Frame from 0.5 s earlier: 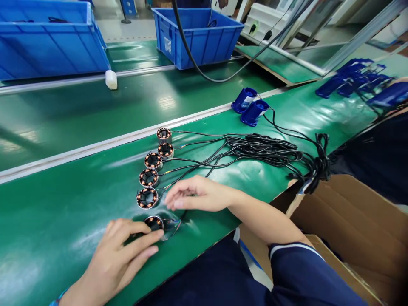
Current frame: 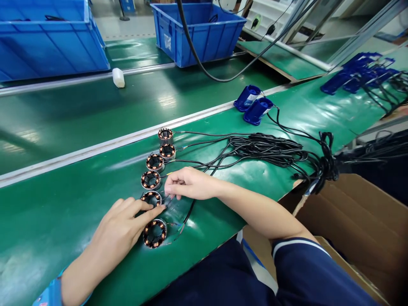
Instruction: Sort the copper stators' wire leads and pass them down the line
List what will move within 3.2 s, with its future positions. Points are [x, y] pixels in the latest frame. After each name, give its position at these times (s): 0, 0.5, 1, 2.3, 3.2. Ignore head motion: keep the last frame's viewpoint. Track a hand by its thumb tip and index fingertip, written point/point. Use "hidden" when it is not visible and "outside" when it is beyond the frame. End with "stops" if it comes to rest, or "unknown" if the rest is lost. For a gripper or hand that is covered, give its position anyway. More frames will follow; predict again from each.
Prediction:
left hand: [148, 215]/[164, 207] [150, 194]/[153, 182] [148, 193]/[164, 188] [148, 173]/[164, 174] [160, 159]/[175, 161]
right hand: [163, 193]/[168, 196] [169, 167]/[166, 172] [164, 177]/[171, 180] [173, 157]/[173, 163] [182, 144]/[182, 147]

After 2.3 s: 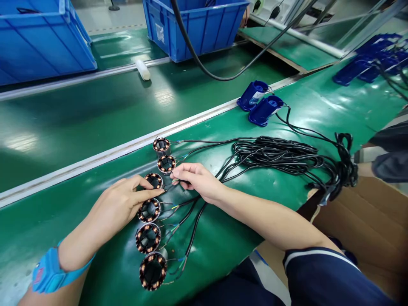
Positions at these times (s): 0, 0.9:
left hand: [143, 194]/[162, 192] [156, 175]/[173, 175]
right hand: [171, 174]/[171, 179] [180, 156]/[181, 160]

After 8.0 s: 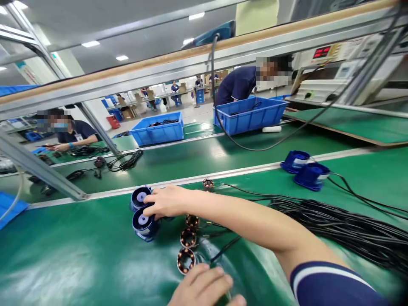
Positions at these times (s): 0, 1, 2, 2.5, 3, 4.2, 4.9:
copper stator with black cable: [207, 196] [207, 196] [207, 196] [207, 196] [207, 196] [218, 188] hidden
copper stator with black cable: [208, 184] [208, 184] [219, 179] [222, 177] hidden hidden hidden
blue plastic housing: [142, 199] [175, 196] [220, 178] [222, 176] [256, 165] stops
blue plastic housing: [145, 224] [156, 218] [156, 218] [156, 218] [168, 204] [218, 189] [233, 181]
blue plastic housing: hidden [150, 188] [150, 188] [150, 188] [150, 188] [150, 188] [146, 198]
left hand: outside/[239, 298] [176, 202]/[170, 191] [214, 186]/[218, 166] unknown
right hand: [153, 218]/[147, 214] [216, 194]/[213, 179] [220, 191]/[219, 171] [219, 181]/[227, 174] [223, 203]/[219, 180] [213, 200]/[218, 183] [230, 184]/[230, 175]

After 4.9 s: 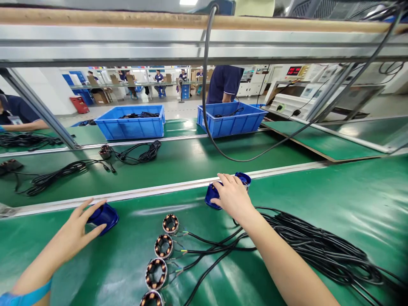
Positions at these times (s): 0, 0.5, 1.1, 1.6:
copper stator with black cable: [170, 224] [175, 214] [189, 209] [187, 212]
blue plastic housing: [214, 196] [222, 186] stops
blue plastic housing: [103, 218] [154, 216] [189, 221] [186, 217]
left hand: [101, 218]/[104, 199] [159, 222]/[151, 203] [181, 217]/[181, 212] [174, 212]/[173, 202]
right hand: [210, 197]/[211, 186] [175, 224]/[172, 219] [198, 219]/[187, 205] [184, 226]/[187, 210]

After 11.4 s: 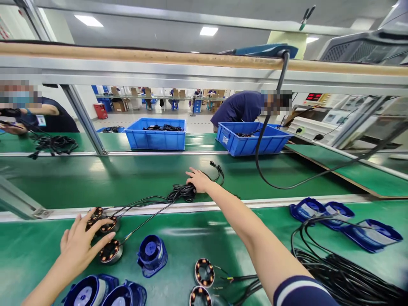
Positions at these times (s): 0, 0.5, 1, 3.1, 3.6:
copper stator with black cable: [204, 272] [204, 272] [208, 286] hidden hidden
blue plastic housing: [152, 254] [152, 254] [161, 274] [309, 211] [338, 228]
bunch of stators with black cables: [182, 193] [202, 226] stops
right hand: [196, 191]/[187, 185] [217, 228]/[206, 205] outside/[206, 294] [293, 202]/[310, 200] outside

